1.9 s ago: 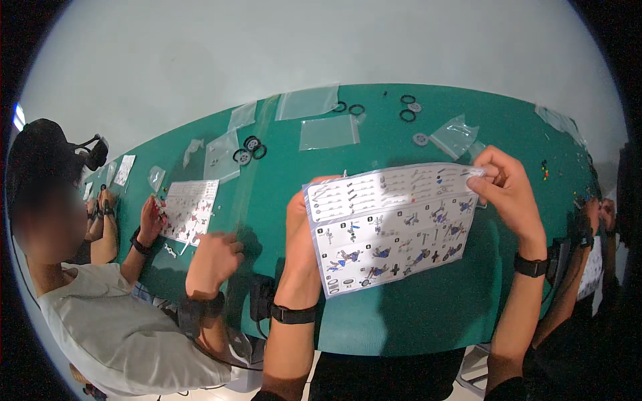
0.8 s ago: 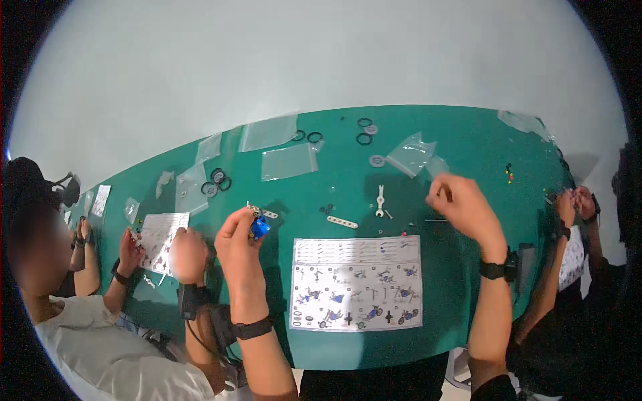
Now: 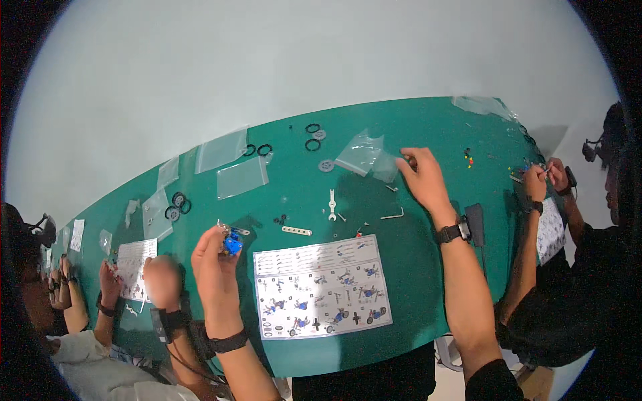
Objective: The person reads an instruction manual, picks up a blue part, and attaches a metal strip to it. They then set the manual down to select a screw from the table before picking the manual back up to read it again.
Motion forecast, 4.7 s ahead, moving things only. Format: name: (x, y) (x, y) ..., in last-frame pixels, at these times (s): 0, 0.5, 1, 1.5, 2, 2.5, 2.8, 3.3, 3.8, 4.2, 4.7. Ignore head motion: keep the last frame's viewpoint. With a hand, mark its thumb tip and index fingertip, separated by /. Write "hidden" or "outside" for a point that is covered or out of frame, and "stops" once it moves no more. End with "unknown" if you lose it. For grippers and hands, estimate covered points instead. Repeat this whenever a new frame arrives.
blue and metal toy assembly: (233, 241) (234, 240) (221, 240) (216, 243) (262, 239) (266, 240) (267, 238) (273, 245) (257, 239) (239, 235) (228, 236)
small clear plastic bag: (385, 168) (392, 174) (395, 156) (380, 158) (371, 160) (396, 149) (384, 157) (391, 160) (388, 166) (383, 165) (379, 171)
creased clear zip bag: (360, 153) (360, 153) (360, 153) (360, 153) (360, 153) (363, 154) (353, 168) stops
left hand: (218, 231)/(222, 227) (220, 231)/(224, 227) (208, 233)/(211, 229) (199, 238)/(202, 235) (255, 230)/(259, 228) (255, 230)/(260, 227) (255, 227)/(259, 225) (259, 230)/(264, 229) (240, 229)/(245, 225) (227, 226)/(232, 223) (215, 227)/(220, 225)
right hand: (400, 166)/(405, 154) (400, 164)/(403, 159) (410, 154)/(415, 139) (384, 174)/(382, 149) (380, 175)/(376, 163) (404, 151)/(399, 143) (391, 158)/(391, 145) (395, 163)/(401, 138) (396, 164)/(391, 160) (384, 171)/(382, 152) (382, 195)/(392, 194)

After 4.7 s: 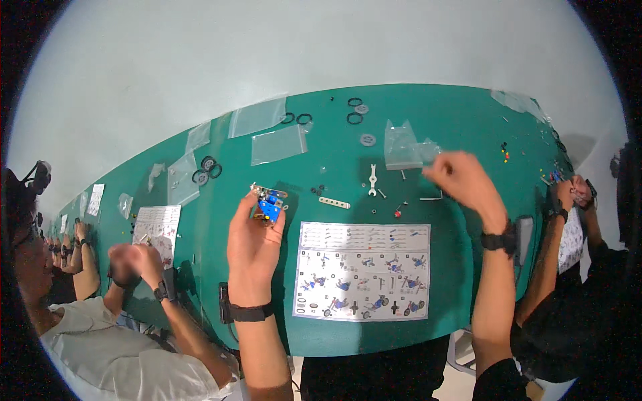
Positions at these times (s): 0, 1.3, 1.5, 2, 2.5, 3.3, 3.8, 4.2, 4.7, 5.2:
instruction manual sheet: (363, 271) (477, 91) (474, 116) (391, 289) (368, 278) (373, 272) (380, 250) (373, 251) (364, 259) (370, 261)
blue and metal toy assembly: (268, 205) (272, 204) (273, 204) (276, 205) (291, 211) (277, 204) hidden hidden hidden hidden
left hand: (254, 193)/(260, 191) (259, 192)/(264, 192) (259, 192)/(264, 191) (262, 193)/(265, 194) (277, 195)/(282, 192) (266, 208)/(276, 202) (276, 213)/(290, 203) (262, 234)/(275, 210) (248, 245)/(263, 231) (254, 255)/(259, 220)
right hand: (432, 177)/(441, 178) (511, 121)/(510, 116) (503, 120)/(497, 113) (430, 239)/(433, 234) (416, 229)/(426, 221) (432, 205)/(442, 201) (443, 173)/(443, 172) (458, 170)/(454, 167) (462, 179)/(460, 173) (467, 181)/(464, 172)

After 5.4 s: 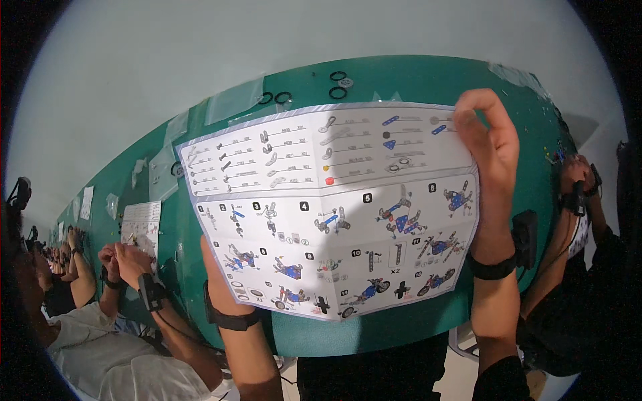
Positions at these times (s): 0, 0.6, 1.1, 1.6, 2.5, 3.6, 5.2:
instruction manual sheet: (325, 209) (330, 210) (328, 200) (327, 201) (330, 200) (333, 204) (339, 197)
left hand: (212, 234)/(232, 195) (223, 223)/(246, 188) (231, 230)/(240, 179) (252, 231)/(240, 184) (261, 231)/(238, 188) (238, 221)/(240, 183) (260, 203)/(278, 182)
right hand: (466, 115)/(460, 110) (464, 113)/(454, 109) (446, 114)/(440, 108) (445, 111)/(440, 109) (445, 111)/(440, 109) (443, 112)/(439, 113) (453, 110)/(461, 110)

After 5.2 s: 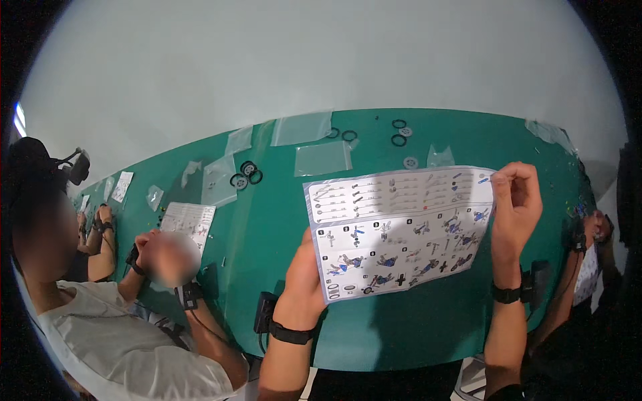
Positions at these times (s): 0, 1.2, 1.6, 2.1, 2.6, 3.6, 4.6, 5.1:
instruction manual sheet: (399, 233) (408, 230) (408, 230) (395, 252) (399, 301) (398, 264) (384, 228) (394, 235)
blue and metal toy assembly: hidden hidden hidden hidden (350, 228) (336, 222) hidden hidden
left hand: (332, 228)/(349, 212) (343, 226)/(356, 210) (345, 225)/(358, 209) (335, 219)/(346, 211) (338, 211)/(345, 210) (321, 210)/(326, 206) unknown
right hand: (496, 175)/(502, 175) (499, 171)/(503, 172) (498, 171)/(504, 171) (470, 185)/(475, 186) (449, 245)/(455, 244) (463, 218)/(466, 215) (479, 177)/(481, 176) (483, 182)/(487, 180)

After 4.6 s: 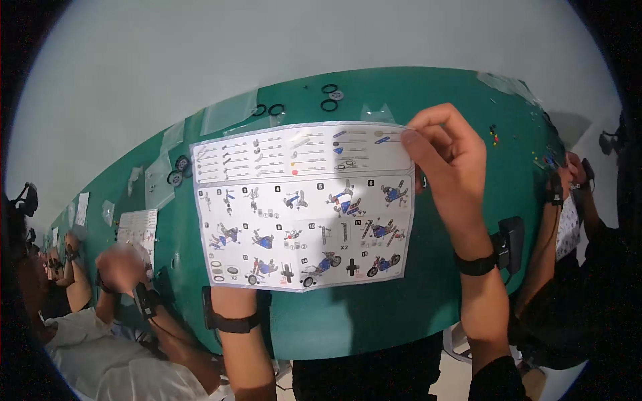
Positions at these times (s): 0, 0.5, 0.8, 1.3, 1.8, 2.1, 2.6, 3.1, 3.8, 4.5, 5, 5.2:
instruction manual sheet: (301, 206) (309, 213) (312, 213) (313, 209) (325, 201) (332, 200) (334, 200) (336, 199) (327, 204) (326, 204) (326, 201) (332, 202)
right hand: (408, 136)/(412, 135) (412, 141)/(418, 138) (414, 141)/(420, 140) (417, 128)/(417, 127) (424, 122)/(424, 121) (426, 120)/(426, 118) unknown

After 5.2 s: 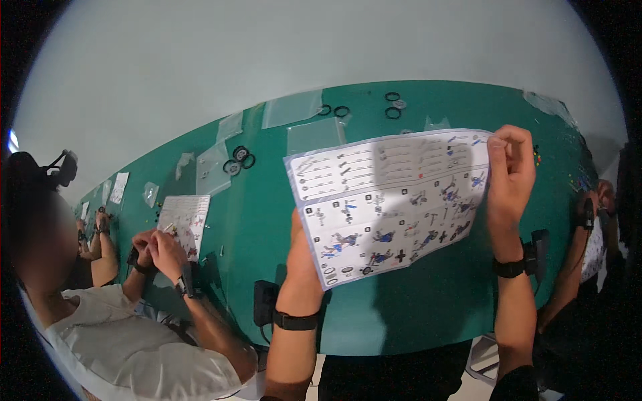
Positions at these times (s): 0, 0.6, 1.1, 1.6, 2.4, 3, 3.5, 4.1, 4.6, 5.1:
instruction manual sheet: (391, 206) (394, 207) (394, 207) (394, 208) (384, 213) (379, 218) (380, 219) (379, 217) (380, 221) (380, 223)
left hand: (311, 201)/(332, 183) (331, 200)/(344, 181) (332, 197)/(344, 180) (330, 198)/(341, 183) (300, 208)/(332, 185) unknown
right hand: (492, 138)/(494, 134) (491, 138)/(493, 135) (493, 138)/(495, 136) (492, 139)/(495, 137) (483, 141)/(487, 138) (482, 145)/(486, 142) (475, 150)/(481, 148) (474, 153)/(479, 149) stops

